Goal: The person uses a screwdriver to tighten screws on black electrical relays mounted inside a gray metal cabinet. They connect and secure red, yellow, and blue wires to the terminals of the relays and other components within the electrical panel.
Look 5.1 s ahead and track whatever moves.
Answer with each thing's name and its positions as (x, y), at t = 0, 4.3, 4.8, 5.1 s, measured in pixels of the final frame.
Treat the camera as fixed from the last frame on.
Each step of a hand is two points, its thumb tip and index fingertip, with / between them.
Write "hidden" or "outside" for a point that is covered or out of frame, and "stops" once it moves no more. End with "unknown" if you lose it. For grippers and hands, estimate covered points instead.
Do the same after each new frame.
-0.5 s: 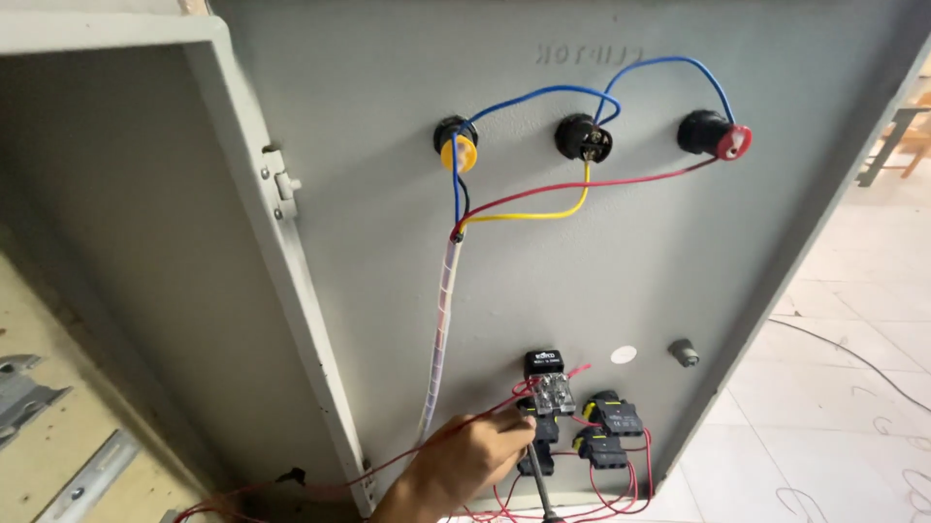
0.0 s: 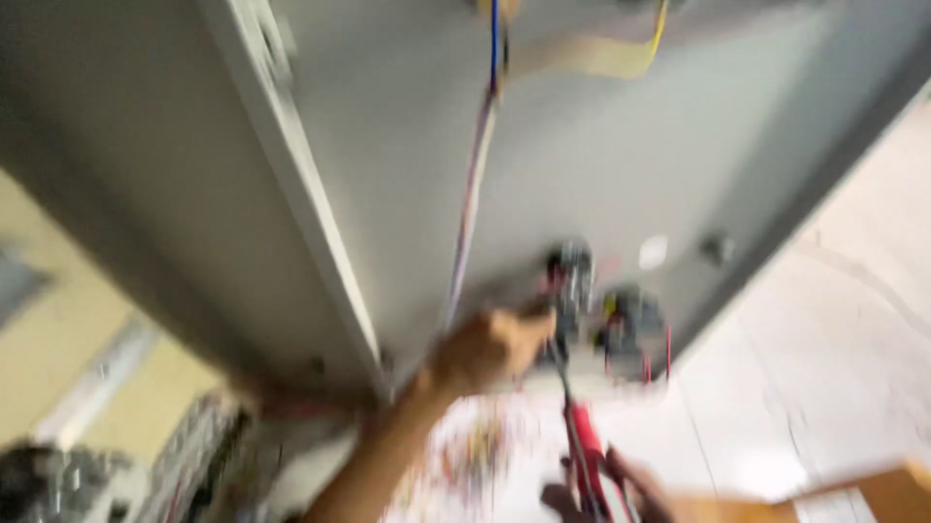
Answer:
red-handled screwdriver: (579, 429) hidden hidden (589, 382)
left hand: (533, 334)/(554, 323) (543, 312)/(554, 304) (545, 308)/(559, 298) (547, 301)/(560, 298)

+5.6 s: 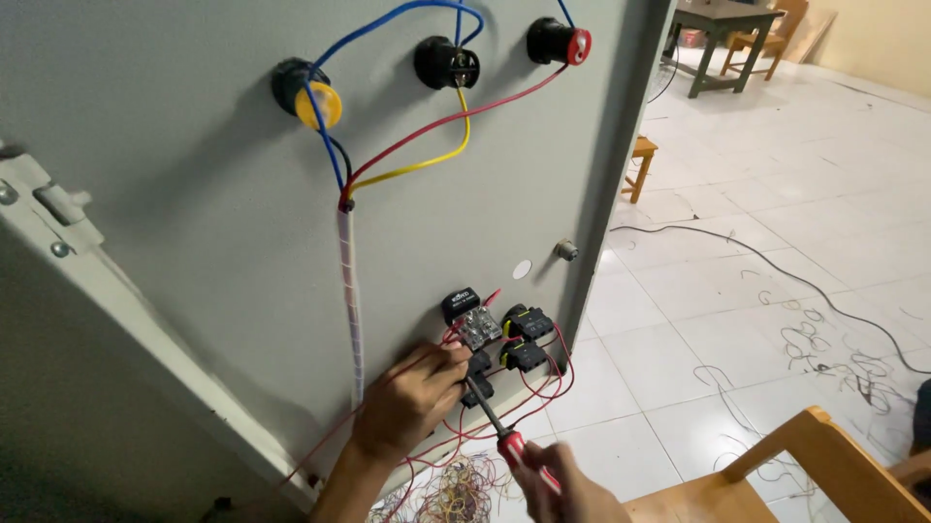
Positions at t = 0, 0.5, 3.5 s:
red-handled screwdriver: (511, 443) (524, 417) hidden
left hand: (466, 375)/(469, 367) (460, 366)/(464, 355) (436, 378)/(433, 375)
right hand: (532, 455)/(529, 460) (550, 470)/(542, 423) unknown

